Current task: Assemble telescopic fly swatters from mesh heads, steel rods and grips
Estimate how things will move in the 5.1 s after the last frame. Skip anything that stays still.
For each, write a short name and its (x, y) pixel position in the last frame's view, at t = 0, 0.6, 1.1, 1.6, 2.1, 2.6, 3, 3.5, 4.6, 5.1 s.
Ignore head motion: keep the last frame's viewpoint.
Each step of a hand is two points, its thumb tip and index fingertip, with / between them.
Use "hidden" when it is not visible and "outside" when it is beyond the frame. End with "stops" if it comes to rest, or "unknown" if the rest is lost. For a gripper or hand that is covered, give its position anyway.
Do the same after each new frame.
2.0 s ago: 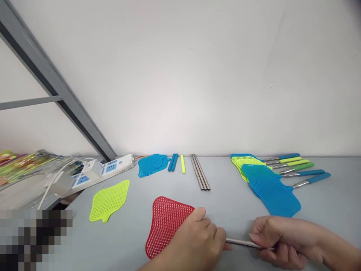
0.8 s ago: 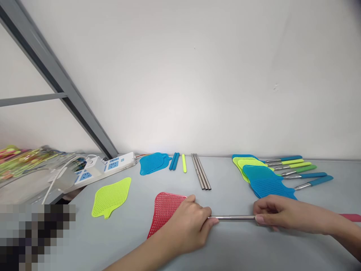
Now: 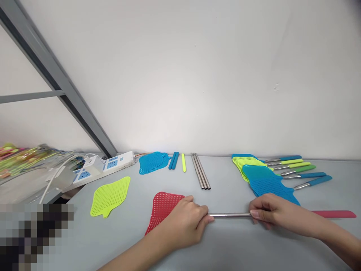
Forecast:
red telescopic fly swatter: (243, 215) (245, 225) (244, 235) (242, 230) (243, 229) (244, 235) stops
left hand: (211, 217)/(201, 225) (211, 227)/(204, 233) (212, 234)/(206, 239) (213, 229)/(203, 234) (216, 227)/(205, 230) (217, 232)/(204, 232) (217, 236)/(205, 235) (219, 237)/(206, 237) (220, 236)/(207, 238) (220, 234)/(207, 237)
right hand: (250, 212)/(262, 226) (255, 226)/(269, 235) (261, 241)/(266, 242) (249, 227)/(259, 247) (246, 223)/(251, 244) (250, 236)/(251, 243) (251, 236)/(247, 234) (253, 239)/(247, 236) (255, 239)/(247, 236) (256, 239)/(247, 235)

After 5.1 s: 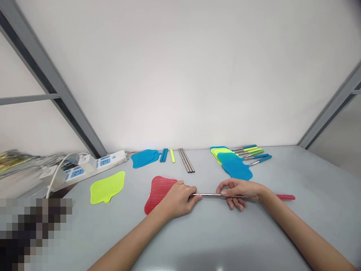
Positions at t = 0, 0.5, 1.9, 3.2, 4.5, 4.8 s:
right hand: (223, 193)/(219, 196) (222, 193)/(219, 195) (222, 191)/(219, 196) (218, 197)/(227, 207) (235, 198)/(239, 204) (231, 193)/(238, 200)

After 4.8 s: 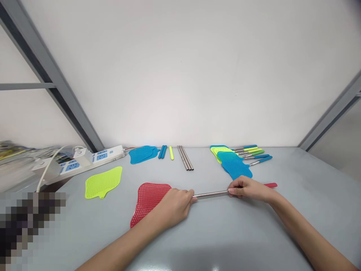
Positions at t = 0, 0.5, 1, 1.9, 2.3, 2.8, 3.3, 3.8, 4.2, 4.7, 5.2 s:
red telescopic fly swatter: (208, 195) (207, 197) (209, 202) (213, 189) (213, 187) (214, 189) (216, 190) (219, 193) (220, 197) (221, 197) (218, 191)
left hand: (195, 199)/(188, 205) (193, 199)/(188, 205) (196, 204)/(192, 210) (195, 192)/(197, 186) (180, 172)/(182, 158) (167, 164)/(163, 159) (170, 166)/(168, 164) (170, 168)/(169, 168) (171, 169)/(170, 170) (171, 170)/(171, 171) (171, 163)/(168, 161)
right hand: (229, 193)/(237, 200) (228, 196)/(238, 207) (227, 198)/(239, 210) (227, 188)/(233, 202) (227, 186)/(233, 201) (227, 187)/(233, 202) (229, 193)/(234, 204) (226, 193)/(233, 205) (228, 198)/(236, 209) (229, 199)/(238, 207) (228, 194)/(233, 205)

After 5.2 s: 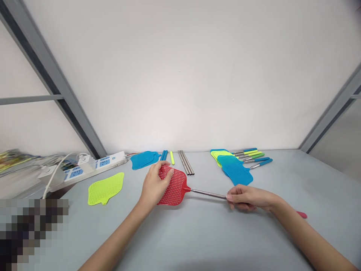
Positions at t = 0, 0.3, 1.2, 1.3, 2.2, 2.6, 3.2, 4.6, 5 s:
red telescopic fly swatter: (218, 196) (218, 195) (222, 198) (223, 199) (223, 201) (224, 201) (228, 206) (224, 199) (227, 201)
left hand: (172, 168)/(169, 166) (174, 170)/(175, 176) (182, 181)/(189, 184) (183, 181)/(188, 184) (184, 181)/(190, 185) (187, 185)/(190, 187) (195, 192)/(197, 195) (181, 181)/(185, 182) (184, 185)/(188, 186)
right hand: (229, 199)/(234, 210) (228, 198)/(230, 203) (231, 199)/(237, 208) (232, 201)/(240, 209) (229, 201)/(230, 205) (226, 200)/(234, 212) (228, 203)/(238, 212) unknown

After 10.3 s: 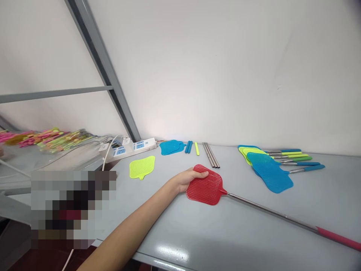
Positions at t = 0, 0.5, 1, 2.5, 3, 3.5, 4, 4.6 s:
red telescopic fly swatter: (268, 211) (272, 211) (265, 207) (236, 186) (230, 184) (229, 188) (225, 188) (224, 187)
left hand: (208, 173)/(212, 175) (209, 173)/(212, 175) (208, 171)/(211, 174) (206, 178)/(205, 181) (210, 182)/(205, 184) (223, 189)/(216, 195) (222, 189)/(214, 193) (217, 185)/(213, 189)

